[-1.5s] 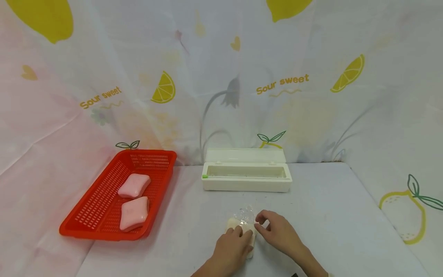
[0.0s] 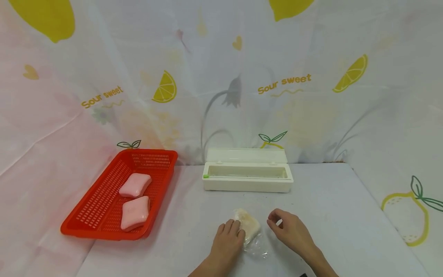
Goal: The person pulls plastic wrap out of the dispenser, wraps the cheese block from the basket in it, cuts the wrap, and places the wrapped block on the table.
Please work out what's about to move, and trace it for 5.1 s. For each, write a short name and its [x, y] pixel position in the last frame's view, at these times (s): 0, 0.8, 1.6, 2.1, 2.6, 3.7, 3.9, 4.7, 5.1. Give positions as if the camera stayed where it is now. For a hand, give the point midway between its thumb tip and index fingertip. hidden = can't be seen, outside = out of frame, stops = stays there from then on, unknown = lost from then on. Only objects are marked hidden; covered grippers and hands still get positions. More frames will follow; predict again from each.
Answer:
left hand: [235, 239] [235, 237] [240, 244] [242, 231] [241, 233] [236, 231] stops
right hand: [264, 224] [258, 243] [248, 247] [247, 232] [240, 230] [248, 230] [249, 224] [246, 226] [245, 226]

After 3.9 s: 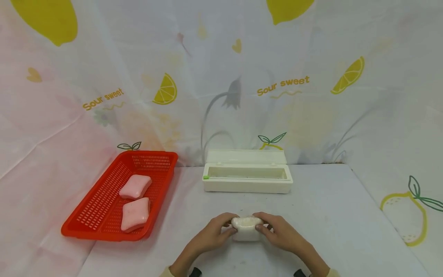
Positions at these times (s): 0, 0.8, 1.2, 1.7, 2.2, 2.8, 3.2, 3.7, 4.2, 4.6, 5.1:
white cheese block: [246, 229] [245, 230] [245, 230] [244, 229] [285, 214] [309, 200] stops
left hand: [236, 227] [235, 230] [234, 229] [231, 225] [230, 225] [228, 226] [224, 222] [210, 192] [212, 177] stops
right hand: [249, 224] [246, 227] [245, 226] [242, 230] [284, 215] [309, 202] [308, 202] [295, 189] [274, 181] [261, 178] [262, 178]

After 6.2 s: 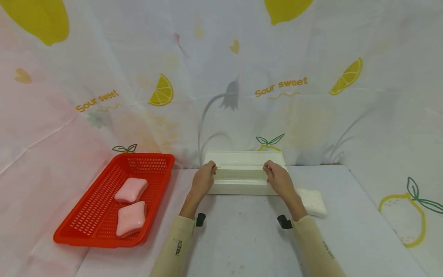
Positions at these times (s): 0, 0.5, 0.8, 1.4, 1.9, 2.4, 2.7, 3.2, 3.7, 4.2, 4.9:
clear plastic wrap sheet: [240, 172] [240, 170] [241, 168] [243, 163] [244, 158] [245, 154] [246, 150] [248, 146] [250, 144] [249, 157] [246, 186]
left hand: [213, 169] [212, 163] [211, 158] [212, 150] [210, 139] [207, 131] [206, 126] [205, 117] [202, 110] [209, 132] [202, 195]
right hand: [260, 170] [263, 163] [264, 159] [268, 153] [271, 142] [274, 135] [277, 131] [284, 123] [293, 116] [286, 143] [289, 190]

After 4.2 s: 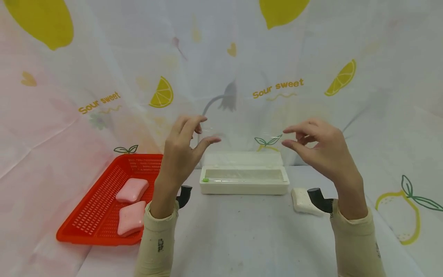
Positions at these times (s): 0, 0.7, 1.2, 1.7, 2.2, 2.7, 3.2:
clear plastic wrap sheet: [246, 155] [243, 182] [245, 210] [243, 224] [244, 227] stops
left hand: [207, 130] [200, 191] [200, 246] [200, 275] outside [203, 276] [206, 276]
right hand: [281, 141] [284, 186] [289, 231] [277, 262] [273, 272] [269, 273] [270, 273]

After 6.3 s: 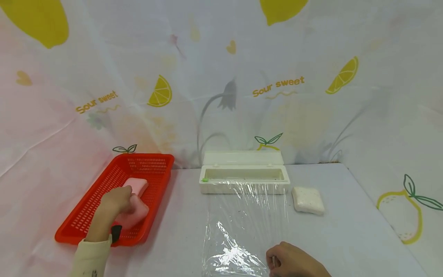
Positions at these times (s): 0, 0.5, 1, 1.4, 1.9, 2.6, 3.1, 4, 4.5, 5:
pink cheese block: [132, 212] [142, 189] [164, 182] [189, 194] [227, 216] [247, 228] stops
left hand: [127, 204] [129, 188] [152, 184] [178, 193] [215, 211] [236, 221] [236, 225] [222, 259] [210, 272] [210, 264]

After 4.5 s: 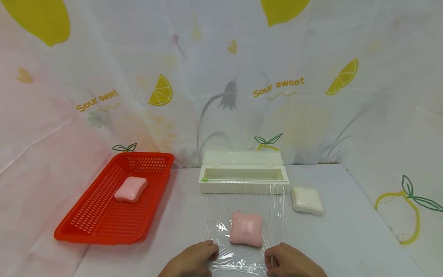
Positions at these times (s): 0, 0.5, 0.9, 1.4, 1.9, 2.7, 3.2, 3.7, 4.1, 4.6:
clear plastic wrap sheet: [246, 228] [246, 225] [245, 219] [245, 215] [244, 212] [244, 212] stops
left hand: [209, 271] [209, 263] [210, 252] [213, 237] [215, 219] [218, 219] [221, 218] [229, 231] [230, 232] [229, 227]
right hand: [266, 273] [267, 273] [267, 262] [265, 234] [265, 219] [262, 220] [270, 214] [253, 235] [252, 236] [252, 228]

